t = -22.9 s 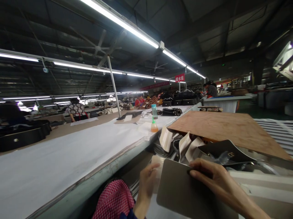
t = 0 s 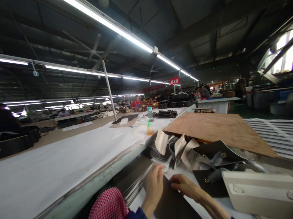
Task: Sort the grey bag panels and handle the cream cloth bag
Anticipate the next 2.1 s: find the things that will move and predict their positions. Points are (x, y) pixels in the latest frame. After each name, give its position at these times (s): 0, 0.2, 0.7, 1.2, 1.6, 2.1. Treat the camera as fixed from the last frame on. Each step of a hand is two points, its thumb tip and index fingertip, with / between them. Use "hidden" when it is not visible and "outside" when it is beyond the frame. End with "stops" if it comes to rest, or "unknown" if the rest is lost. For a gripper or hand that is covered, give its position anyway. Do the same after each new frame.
dark grey bag panel: (172, 201) (171, 200) (174, 204) (178, 208) (167, 206) outside
cream-lined bag flap: (161, 142) (161, 142) (159, 143) (151, 151) (151, 179) (147, 201)
left hand: (161, 168)/(165, 170) (160, 156)/(158, 152) (154, 150)/(152, 146) (140, 152)/(140, 153) (132, 173)/(135, 167) (134, 195)/(142, 195)
right hand: (167, 183)/(169, 186) (168, 188)/(169, 189) (169, 192)/(171, 192) (176, 201)/(173, 193) (175, 199)/(179, 201) (176, 216)/(171, 218)

